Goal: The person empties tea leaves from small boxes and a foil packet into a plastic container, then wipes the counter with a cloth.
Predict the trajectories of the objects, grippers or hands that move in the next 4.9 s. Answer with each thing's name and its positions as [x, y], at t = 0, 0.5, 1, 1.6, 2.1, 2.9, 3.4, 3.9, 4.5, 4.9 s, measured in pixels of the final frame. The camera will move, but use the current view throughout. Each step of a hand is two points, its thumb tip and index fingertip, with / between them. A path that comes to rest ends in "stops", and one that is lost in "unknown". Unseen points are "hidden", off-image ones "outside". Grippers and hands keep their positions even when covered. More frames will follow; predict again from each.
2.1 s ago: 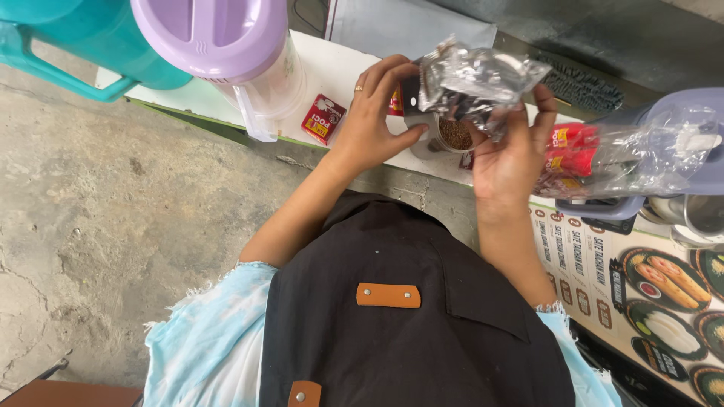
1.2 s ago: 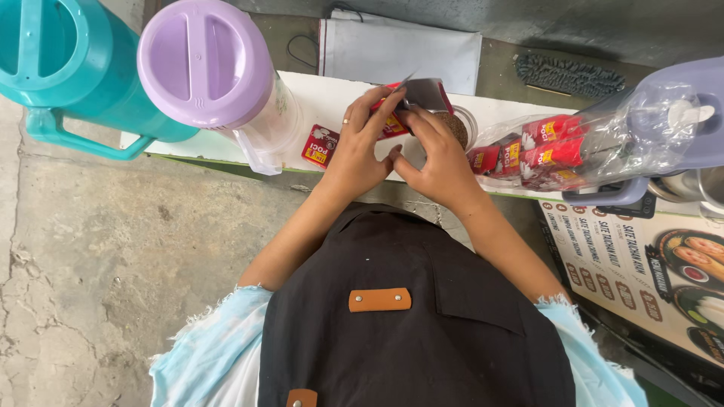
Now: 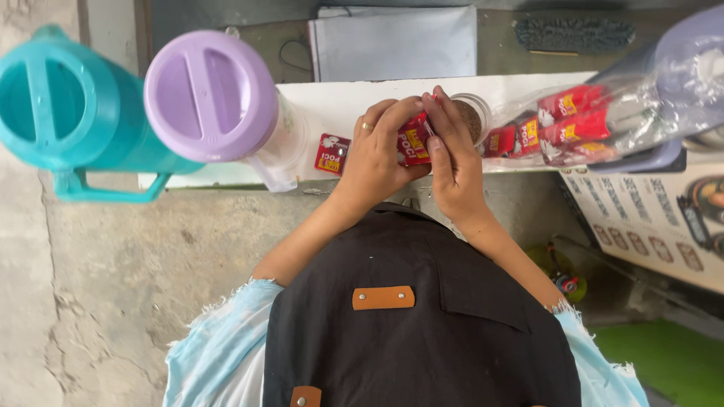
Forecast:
red tea box: [415, 140] [564, 147] outside outside outside outside [672, 67] [592, 127] [456, 184] [456, 184]
red tea box: [333, 154] [333, 154] [333, 154] [333, 154] [333, 154] [333, 154] [333, 154] [333, 154] [333, 154] [357, 134]
clear plastic bag of red tea boxes: [571, 122] [571, 122] [696, 56] [658, 74] [647, 60] [658, 56] [482, 160] [444, 165] [421, 168] [421, 168]
left hand: [430, 160]/[417, 104] [505, 195]/[520, 140] [672, 118]/[710, 58] [647, 66]/[674, 51] [646, 104]/[621, 33] [659, 62]/[666, 51] [541, 113]/[534, 73] [447, 170]/[445, 158] [373, 179]/[360, 171] [375, 148]/[339, 136]
right hand: [437, 138]/[429, 100] [507, 178]/[529, 132] outside [698, 41]/outside outside [665, 58]/outside [610, 94]/[623, 41] [569, 142]/[580, 95] [491, 184]/[487, 156] [476, 193]/[468, 180]

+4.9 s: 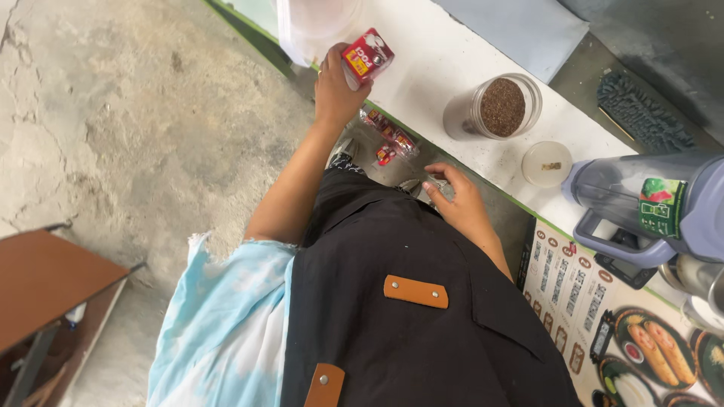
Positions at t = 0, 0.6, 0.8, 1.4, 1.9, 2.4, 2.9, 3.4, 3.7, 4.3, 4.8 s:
red tea box: [368, 57] [459, 124] [473, 139] [479, 143] [456, 148] [466, 105] [472, 82] stops
silver foil packet: hidden hidden hidden hidden [460, 159] [515, 153] [475, 184] [492, 174] [487, 163] [497, 165] [505, 173]
left hand: [370, 80]/[344, 40] [425, 156]/[454, 123] [435, 169]/[464, 124] [444, 171]/[466, 123] [434, 168]/[460, 129] [453, 128]/[458, 75] [463, 161]/[482, 108] [467, 136]/[461, 141] [452, 113]/[445, 121] [448, 90]/[458, 103] [468, 156]/[470, 165]
right hand: [425, 187]/[428, 170] [442, 144]/[466, 128] [448, 148]/[465, 128] [496, 173]/[501, 147] [449, 166]/[467, 147] [527, 181]/[537, 181] [500, 197]/[508, 196] [522, 186]/[528, 192] [533, 183]/[536, 191] [538, 194]/[547, 193] [537, 209]/[542, 210]

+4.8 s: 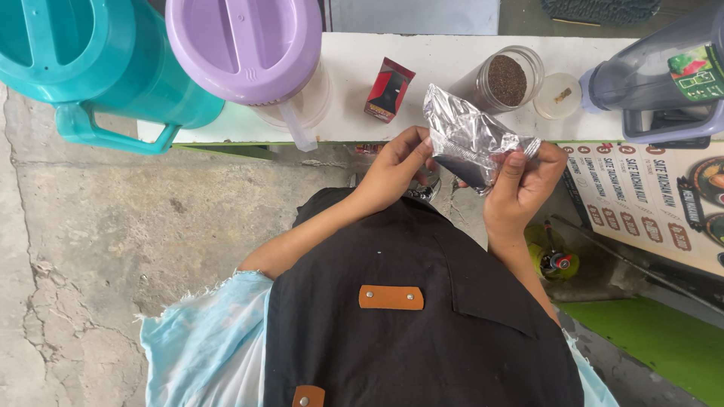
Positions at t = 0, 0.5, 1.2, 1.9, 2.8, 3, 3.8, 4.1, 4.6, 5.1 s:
silver foil packet: [473, 138] [507, 146] [445, 169] [465, 160] [436, 178] [435, 197] [452, 184] [448, 165] [436, 155] [461, 157]
left hand: [432, 144]/[441, 148] [436, 163]/[429, 158] [454, 162]/[440, 162] [458, 170]/[466, 144] [421, 182]/[433, 174] [428, 200]/[430, 190] [444, 199]/[449, 176] [456, 153]/[449, 150] [427, 111]/[425, 116] [450, 181]/[459, 126]
right hand: [519, 153]/[526, 150] [571, 146]/[581, 143] [447, 173]/[453, 162] [482, 155]/[483, 150] [437, 193]/[444, 184] [436, 206]/[446, 199] [468, 194]/[476, 190] [453, 168]/[462, 174] [458, 166]/[461, 175] [493, 169]/[497, 175]

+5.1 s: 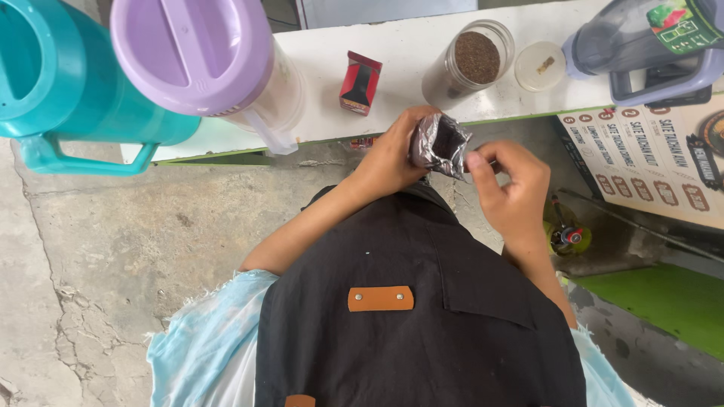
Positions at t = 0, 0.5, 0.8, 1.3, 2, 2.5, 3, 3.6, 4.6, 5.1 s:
silver foil packet: [439, 145] [447, 128] [495, 124] [488, 33] [458, 6] [447, 18] [439, 20] outside [431, 7] [421, 5]
left hand: [433, 170]/[434, 113] [449, 161]/[435, 109] [495, 165]/[472, 101] [375, 91]/[356, 63] [356, 82]/[355, 71] [364, 80]/[361, 70] [390, 51]/[377, 20] [456, 58]/outside [454, 51]/outside [446, 51]/outside
right hand: [471, 153]/[476, 158] [517, 141]/[512, 134] [518, 133]/[487, 116] [513, 12]/outside outside [456, 14]/outside [442, 20]/outside [426, 11]/outside [481, 25]/outside [496, 36]/outside

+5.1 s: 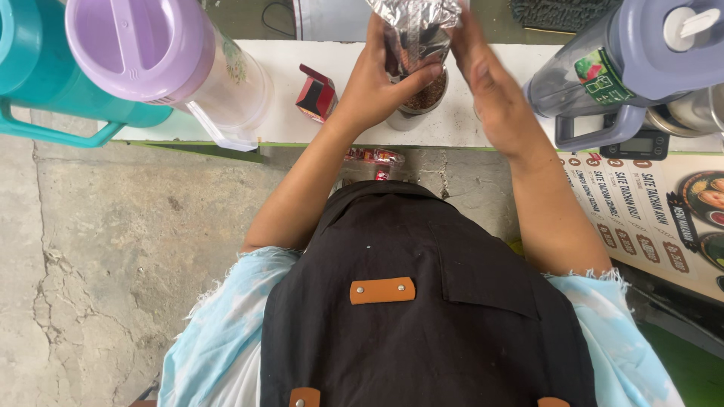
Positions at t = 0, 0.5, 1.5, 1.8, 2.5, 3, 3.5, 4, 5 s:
red tea box: [316, 95] [316, 95] [316, 95] [316, 95] [316, 95] [339, 88] [360, 107] [380, 120] [399, 153]
silver foil packet: [416, 32] [408, 33] [405, 41] [469, 56] [520, 59] [490, 73] [424, 104] [383, 120] [398, 163]
left hand: [437, 75]/outside [433, 59]/[394, 16] [419, 47]/[407, 26] [460, 84]/[433, 3] [346, 76]/[319, 39] [333, 108]/[332, 97] [372, 127]/[355, 94] [378, 145]/[376, 101] [375, 158]/[383, 150]
right hand: [480, 66]/[466, 13] [454, 100]/[451, 52] [438, 107]/[448, 50] [463, 95]/[534, 17] [536, 75]/[565, 51] [531, 85]/[559, 59] [450, 115]/[466, 93] [388, 131]/[389, 114] [427, 149]/[428, 144]

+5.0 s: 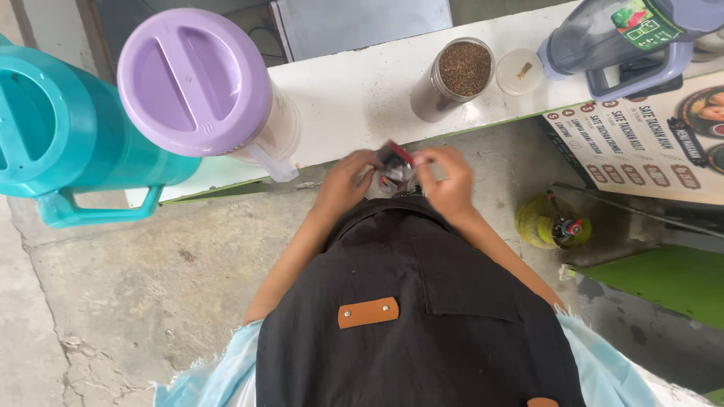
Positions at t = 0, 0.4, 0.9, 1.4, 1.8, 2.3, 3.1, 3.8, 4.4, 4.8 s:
clear plastic jar of tea leaves: [456, 76] [451, 84] [439, 95] [426, 95] [429, 97] [425, 100] [429, 104] [416, 101] [400, 117] [400, 114]
round translucent jar lid: [519, 71] [519, 71] [519, 71] [519, 71] [519, 71] [519, 71] [519, 71] [519, 71] [411, 112] [392, 115]
left hand: [371, 174]/[377, 164] [382, 180]/[390, 168] [382, 164]/[386, 150] [388, 157]/[393, 142] [389, 154]/[394, 140] [389, 155]/[394, 140] [391, 156]/[396, 139] [390, 152]/[377, 123] [417, 150]/[374, 88] [411, 145]/[374, 90]
right hand: [419, 158]/[420, 153] [424, 117]/[486, 55] [414, 124]/[466, 65] [406, 129]/[444, 66] [411, 136]/[448, 71] [406, 136]/[441, 73] [407, 137]/[445, 70] [480, 122]/[475, 61] [421, 151]/[388, 90] [412, 147]/[365, 99]

